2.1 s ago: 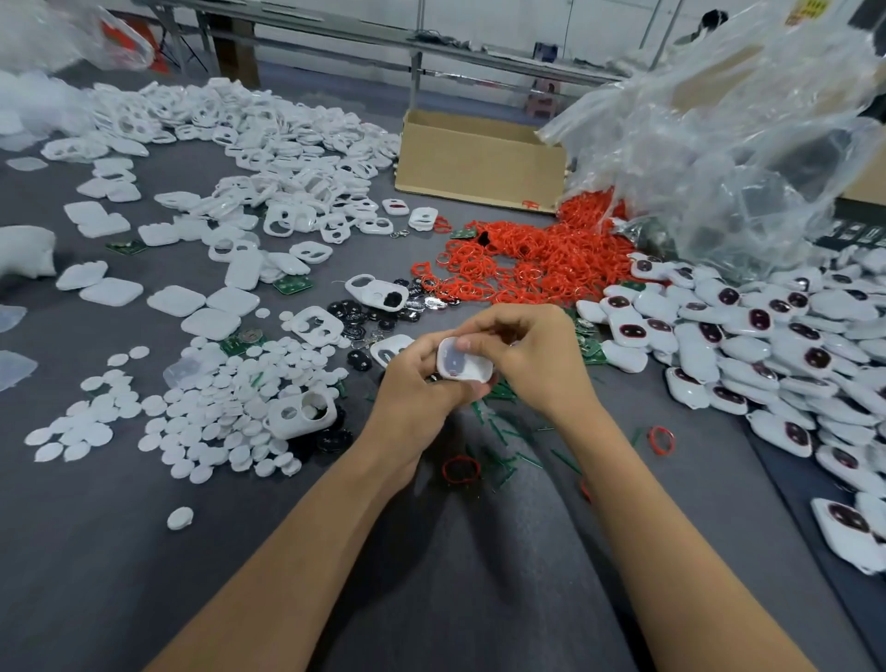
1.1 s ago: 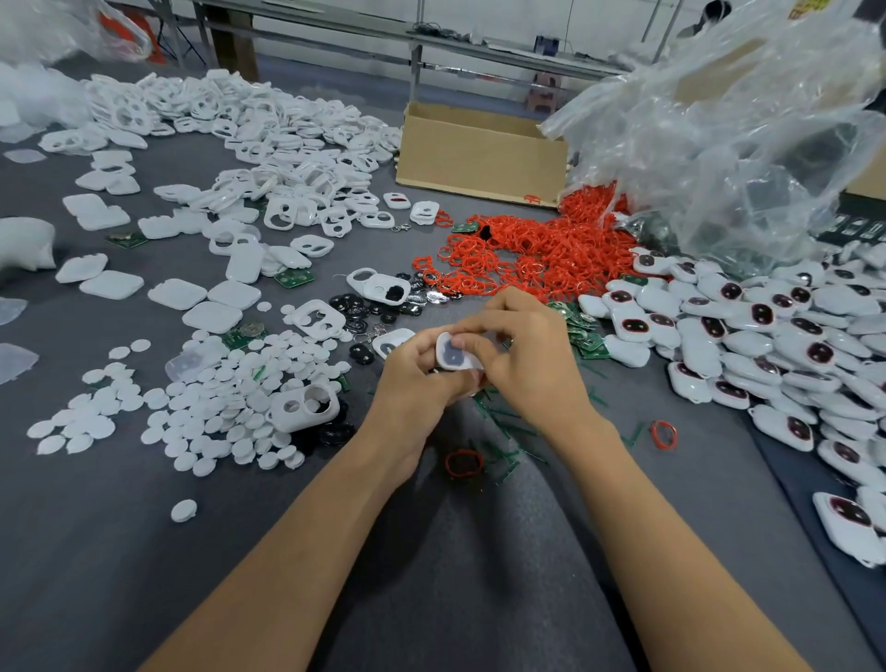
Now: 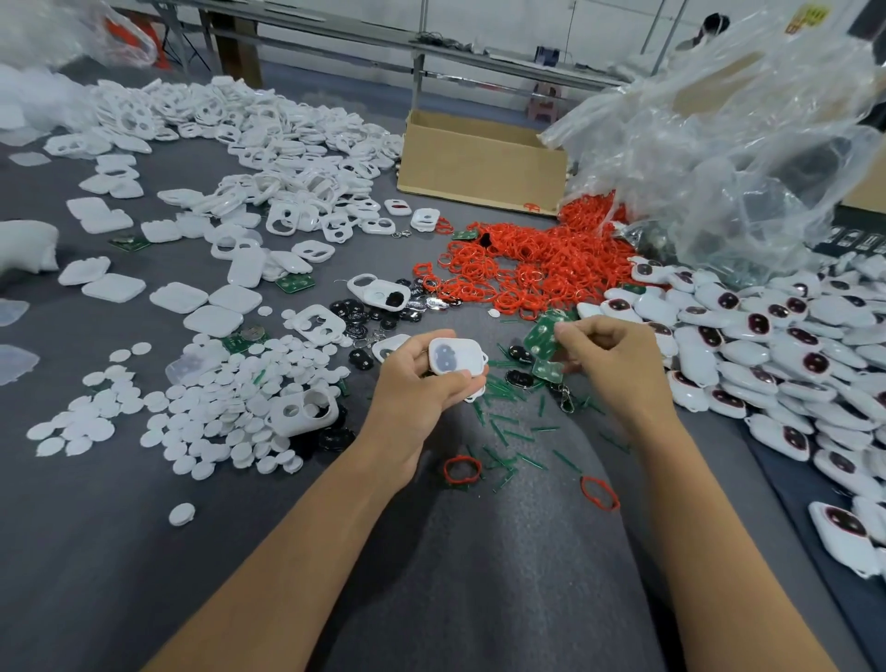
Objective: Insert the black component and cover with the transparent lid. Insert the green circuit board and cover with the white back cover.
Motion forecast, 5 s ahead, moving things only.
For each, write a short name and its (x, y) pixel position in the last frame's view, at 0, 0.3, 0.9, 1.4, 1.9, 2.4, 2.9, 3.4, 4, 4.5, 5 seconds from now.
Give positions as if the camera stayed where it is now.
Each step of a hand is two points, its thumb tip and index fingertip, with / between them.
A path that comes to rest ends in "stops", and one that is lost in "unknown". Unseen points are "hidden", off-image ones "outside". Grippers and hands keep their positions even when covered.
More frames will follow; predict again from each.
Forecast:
white device front casing: (455, 356) (448, 353) (439, 348) (447, 354) (456, 360) (456, 360) (462, 360) (472, 364) (475, 366) (473, 363) (466, 363)
green circuit board: (544, 337) (529, 350) (500, 377) (497, 377) (469, 347) (456, 360) (464, 356) (476, 358) (484, 351) (474, 357) (465, 362)
left hand: (470, 380)/(462, 341) (462, 375)/(451, 334) (452, 371)/(442, 331) (463, 379)/(452, 335) (475, 385)/(466, 341) (476, 388)/(470, 342) (482, 379)/(476, 347) (484, 382)/(486, 359) (490, 382)/(492, 363) (490, 379)/(492, 357) (481, 387)/(479, 352)
right hand: (558, 326)/(554, 344) (489, 386)/(504, 383) (505, 383)/(500, 353) (511, 383)/(505, 364) (484, 351)/(482, 338) (471, 363)/(469, 345) (479, 357)/(471, 347) (489, 352)/(479, 353) (495, 346)/(481, 352) (483, 356)/(476, 353) (477, 362)/(473, 349)

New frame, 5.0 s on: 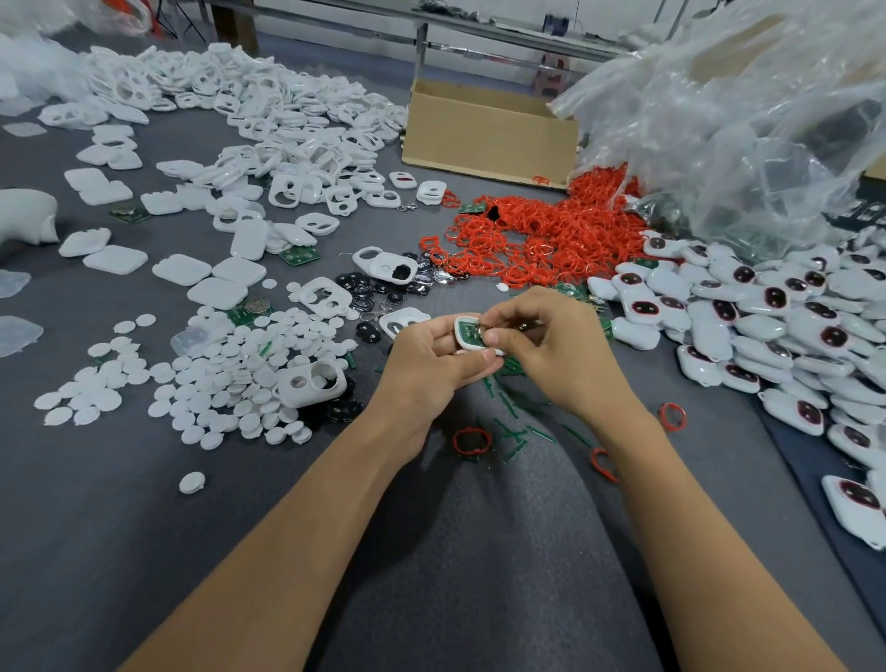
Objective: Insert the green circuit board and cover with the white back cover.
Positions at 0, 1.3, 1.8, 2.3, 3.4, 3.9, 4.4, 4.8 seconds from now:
green circuit board: (473, 334) hidden hidden (477, 339) (475, 346) (460, 347) hidden hidden
white back cover: (217, 292) (201, 291) (216, 270) (495, 297) (487, 323) (482, 330) (474, 333) (481, 343)
right hand: (486, 334)/(482, 321) (209, 281)/(212, 268) (206, 285)/(194, 252) (489, 304)/(481, 280) (498, 318)/(500, 319) (496, 321)/(498, 323) (489, 328)/(491, 323) (487, 337)/(488, 334)

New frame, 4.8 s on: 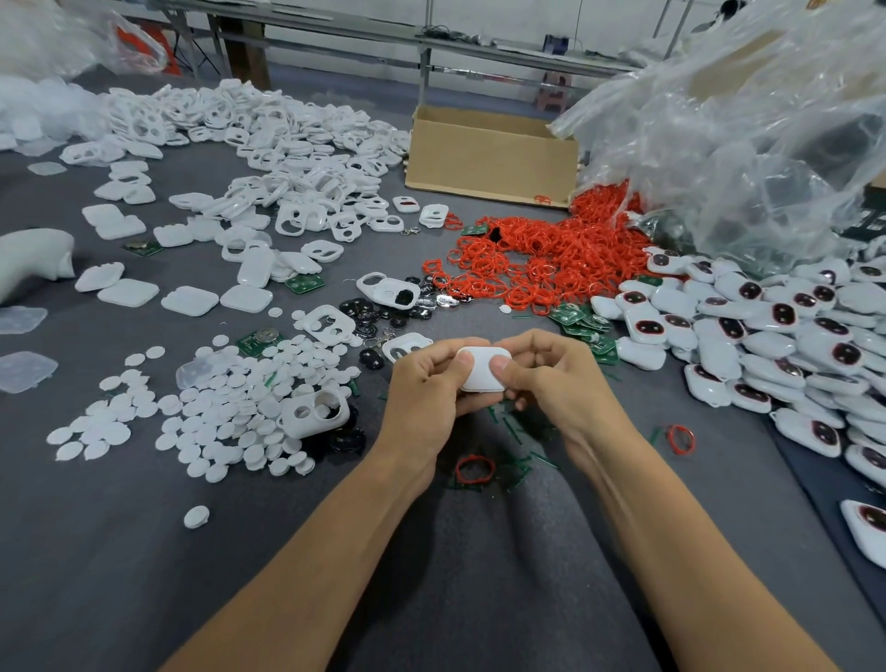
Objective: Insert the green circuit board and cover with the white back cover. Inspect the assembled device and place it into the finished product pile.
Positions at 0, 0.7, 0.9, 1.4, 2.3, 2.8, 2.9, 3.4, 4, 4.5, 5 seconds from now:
white device front casing: (483, 371) (493, 335) (462, 340) (489, 353) (482, 351) (513, 358) (525, 366) (530, 387) (522, 384) (771, 302) (599, 333)
white back cover: (483, 369) (493, 332) hidden hidden hidden hidden hidden hidden hidden hidden hidden
left hand: (466, 357)/(494, 349) (482, 345)/(492, 327) (457, 345)/(469, 319) (481, 355)/(495, 323) (470, 350)/(486, 322) (454, 333)/(473, 325) (475, 337)/(493, 330) (508, 341)/(514, 327) (510, 358)/(522, 353) (482, 337)/(504, 346) (493, 340)/(507, 334)
right hand: (490, 362)/(491, 359) (504, 348)/(505, 340) (472, 360)/(481, 352) (490, 368)/(487, 336) (479, 365)/(473, 338) (516, 369)/(496, 357) (532, 368)/(508, 362) (545, 374)/(540, 371) (536, 369)/(529, 361) (784, 307)/(781, 315) (601, 347)/(590, 335)

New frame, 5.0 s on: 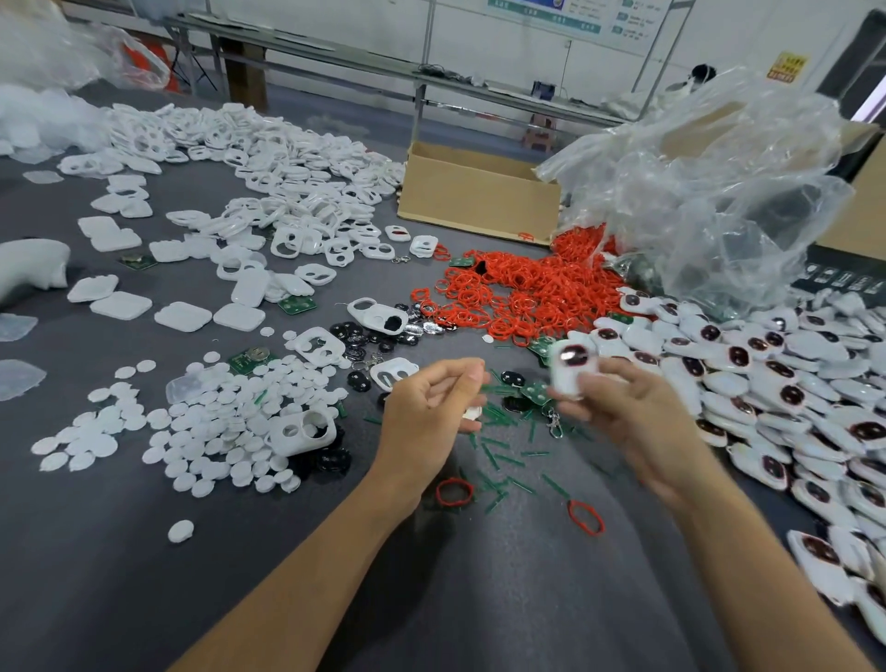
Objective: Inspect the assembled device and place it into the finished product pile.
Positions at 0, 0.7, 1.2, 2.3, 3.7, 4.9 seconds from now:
white device front casing: (573, 367) (490, 385) (468, 387) (484, 373) (495, 386) hidden
left hand: (476, 370)/(489, 364) (470, 373)/(494, 358) (480, 383)/(482, 370) (489, 388)/(481, 356) (460, 375)/(483, 369) (447, 354)/(474, 369)
right hand: (575, 381)/(565, 369) (483, 398)/(472, 384) (463, 401)/(456, 392) (491, 394)/(485, 361) (482, 399)/(477, 379) (767, 345)/(764, 304)

